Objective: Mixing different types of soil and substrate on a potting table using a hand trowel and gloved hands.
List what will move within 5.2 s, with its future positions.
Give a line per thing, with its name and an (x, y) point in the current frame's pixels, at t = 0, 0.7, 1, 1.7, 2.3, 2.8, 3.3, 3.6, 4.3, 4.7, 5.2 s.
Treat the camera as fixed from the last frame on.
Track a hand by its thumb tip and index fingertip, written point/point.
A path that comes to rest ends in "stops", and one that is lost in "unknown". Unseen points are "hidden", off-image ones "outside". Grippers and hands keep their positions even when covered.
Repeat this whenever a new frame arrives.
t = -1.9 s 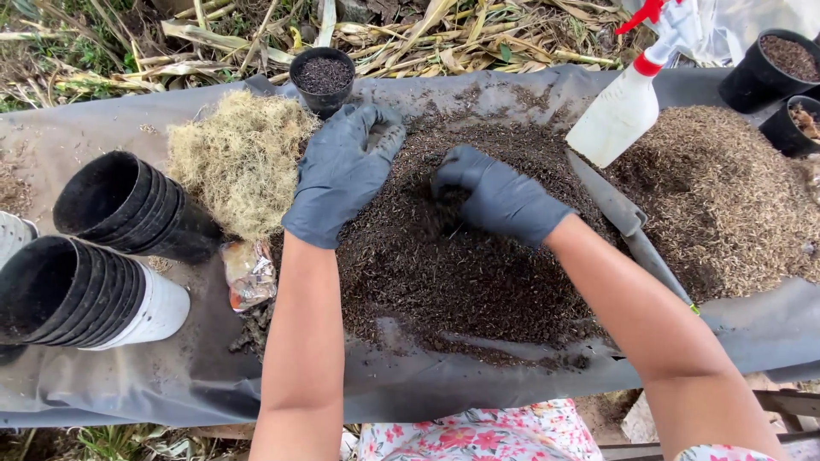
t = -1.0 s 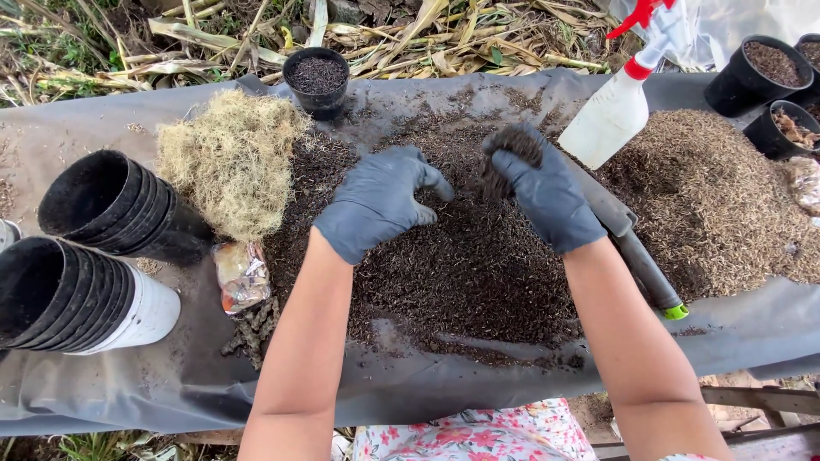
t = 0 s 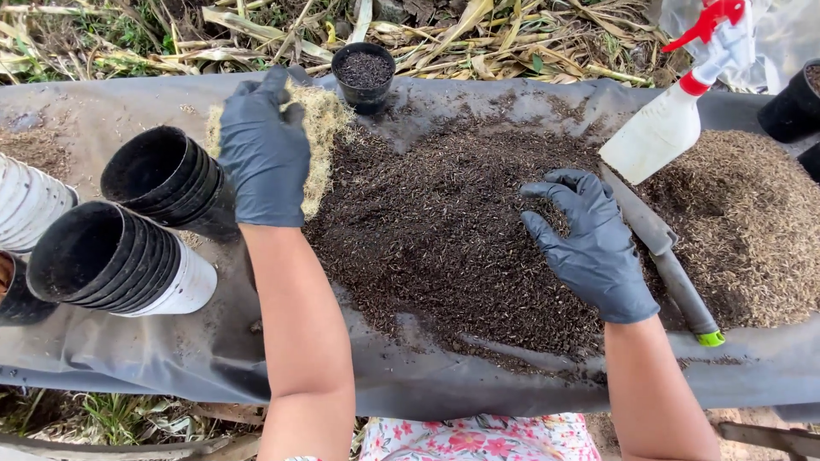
pile of dark soil mix: (468, 237) (484, 249) (480, 250) (494, 232) (480, 244) (485, 237) (488, 235) (486, 235) (508, 244) (495, 246) (475, 242)
left hand: (294, 109)/(285, 82) (424, 146)/(418, 147) (375, 135)/(389, 145) (337, 123)/(344, 112) (358, 213)/(350, 218) (393, 234)/(362, 194) (400, 148)/(411, 142) (429, 150)/(416, 162) (487, 139)/(489, 108) (393, 140)/(396, 152) (407, 186)/(406, 181)
right hand: (524, 218)/(524, 193) (513, 164)/(493, 146) (505, 159)/(497, 159) (355, 298)/(339, 265) (459, 252)/(445, 216) (515, 263)/(515, 194) (508, 265)/(513, 195) (500, 250)/(521, 169) (518, 159)/(508, 127) (439, 202)/(435, 186) (472, 230)/(459, 216)

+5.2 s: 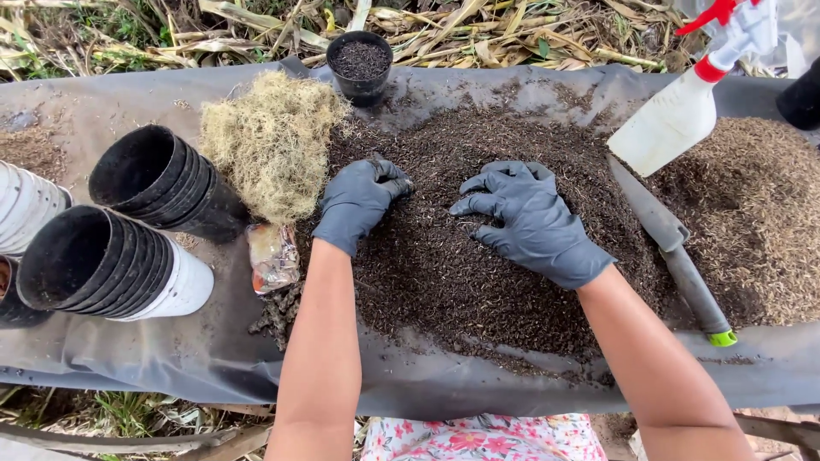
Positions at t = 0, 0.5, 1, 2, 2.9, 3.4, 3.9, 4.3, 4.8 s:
pile of dark soil mix: (474, 241) (474, 238) (504, 231) (493, 239) (489, 244) (508, 238) (502, 235) (500, 250) (502, 235)
left hand: (405, 182)/(404, 176) (281, 139)/(261, 131) (432, 166)/(452, 147) (420, 153)/(444, 158) (455, 191)/(447, 144) (458, 165)/(480, 112) (416, 106)/(445, 94) (452, 134)/(456, 125) (492, 149)/(476, 103)
right hand: (471, 229)/(457, 214) (471, 221)/(457, 207) (478, 291)/(439, 269) (494, 202)/(478, 162) (489, 193)/(492, 146) (533, 154)/(517, 107) (558, 130)/(576, 136) (473, 122)/(485, 134) (494, 161)/(487, 115)

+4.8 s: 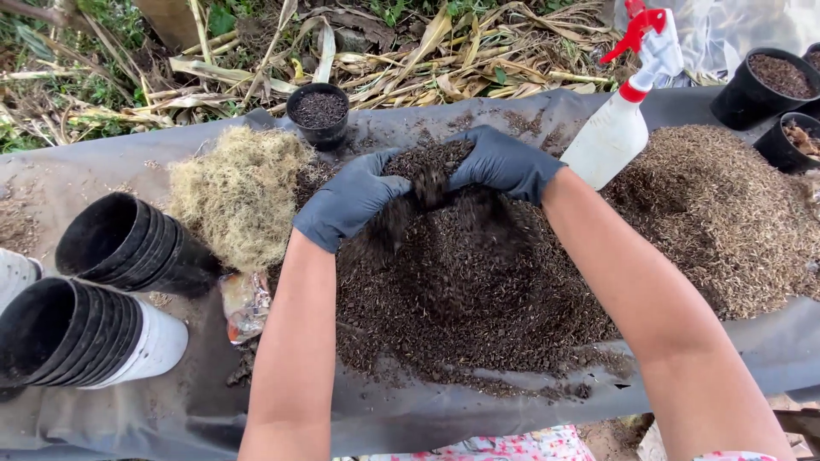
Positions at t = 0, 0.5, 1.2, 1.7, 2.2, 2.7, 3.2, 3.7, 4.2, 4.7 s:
grey hand trowel with green tip: (612, 252) (612, 252) (612, 252) (612, 252) (612, 252) (612, 252) (620, 243) (669, 255) (629, 268) (611, 186)
pile of dark soil mix: (455, 262) (448, 271) (439, 269) (441, 272) (445, 271) (459, 270) (449, 257) (449, 257) (449, 253) (432, 262)
left hand: (438, 183)/(422, 141) (383, 177)/(384, 152) (370, 181)/(372, 164) (375, 189)/(376, 166) (393, 239)/(376, 180) (392, 210)/(411, 179) (367, 213)/(376, 155) (364, 212)/(378, 154) (348, 214)/(346, 169) (338, 215)/(334, 177)
right hand: (445, 193)/(436, 150) (430, 200)/(415, 177) (456, 197)/(449, 181) (462, 192)/(447, 172) (488, 229)/(487, 171) (486, 226)/(479, 188) (610, 263)/(649, 244) (667, 271)/(680, 277) (620, 284)/(625, 274) (611, 201)/(621, 217)

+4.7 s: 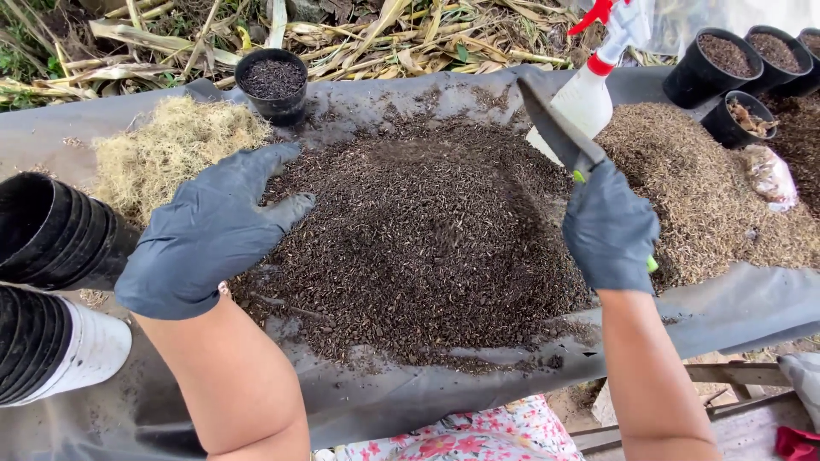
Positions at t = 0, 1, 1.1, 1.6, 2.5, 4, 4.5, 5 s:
grey hand trowel with green tip: (586, 161) (505, 196) (546, 191) (561, 298) (542, 233) (589, 320) (527, 228) (487, 174)
pile of dark soil mix: (416, 243) (424, 251) (428, 252) (431, 238) (426, 234) (451, 231) (455, 235) (447, 240)
left hand: (305, 195)/(298, 153) (335, 177)/(340, 150) (374, 187)/(372, 149) (331, 169)/(348, 147) (337, 172)/(363, 159) (353, 175)/(369, 157) (347, 174)/(367, 150) (426, 235)/(359, 134)
right hand: (583, 177)/(592, 193) (535, 181)/(541, 167) (558, 194)/(562, 190) (568, 296)/(554, 282) (560, 230)/(544, 224) (619, 313)/(578, 296) (551, 230)/(523, 211) (497, 176)/(493, 167)

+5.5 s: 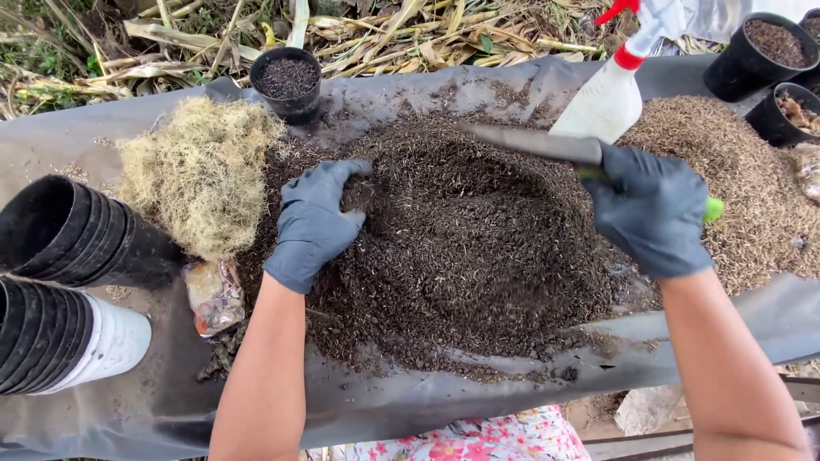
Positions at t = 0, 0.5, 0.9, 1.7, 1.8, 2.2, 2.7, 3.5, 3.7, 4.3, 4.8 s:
grey hand trowel with green tip: (589, 155) (478, 127) (511, 192) (567, 158) (530, 124) (444, 128) (544, 135) (461, 109) (434, 127) (539, 191) (699, 254)
left hand: (363, 213)/(372, 174) (334, 156)/(341, 132) (389, 193)/(381, 152) (317, 152)/(329, 134) (308, 148)/(326, 136) (322, 134)/(318, 130) (338, 153)/(319, 139) (321, 145)/(317, 142) (326, 139)/(322, 141) (359, 171)/(358, 139) (363, 173)/(360, 152)
right hand: (589, 174)/(590, 153) (484, 145)/(480, 141) (526, 203)/(520, 195) (561, 173)/(589, 185) (538, 144)/(564, 147) (454, 142)/(450, 135) (546, 147)/(558, 144) (470, 122)/(469, 109) (455, 153)/(434, 133) (540, 201)/(539, 193) (690, 258)/(705, 278)

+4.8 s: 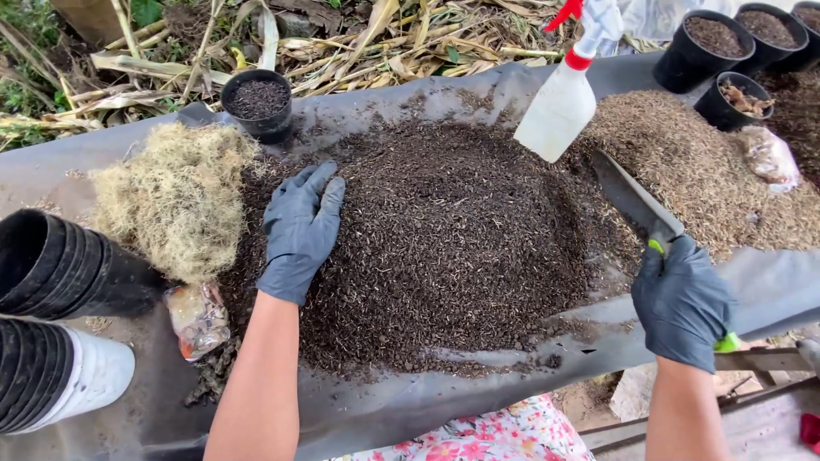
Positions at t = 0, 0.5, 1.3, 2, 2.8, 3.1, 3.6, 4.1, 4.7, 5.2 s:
grey hand trowel with green tip: (662, 234) (578, 217) (539, 182) (510, 231) (568, 198) (569, 205) stops
pile of dark soil mix: (436, 246) (435, 247) (422, 244) (417, 251) (428, 249) (414, 261) (421, 263) (419, 264) (407, 258) (403, 257)
left hand: (339, 183)/(335, 163) (336, 178)/(330, 156) (333, 176)/(320, 155) (351, 182)/(340, 159) (307, 190)/(313, 170) (390, 266)/(304, 181) (379, 220)/(392, 177) (361, 180)/(361, 183) (294, 179)/(292, 147) (329, 306)/(259, 268)
right hand: (655, 240)/(670, 257) (561, 238)/(574, 246) (527, 206)/(543, 213) (523, 249)/(510, 215) (575, 216)/(576, 176) (443, 293)/(461, 206) (457, 224)/(404, 194) (433, 140)/(451, 171) (345, 357)/(307, 330) (409, 266)/(386, 214)

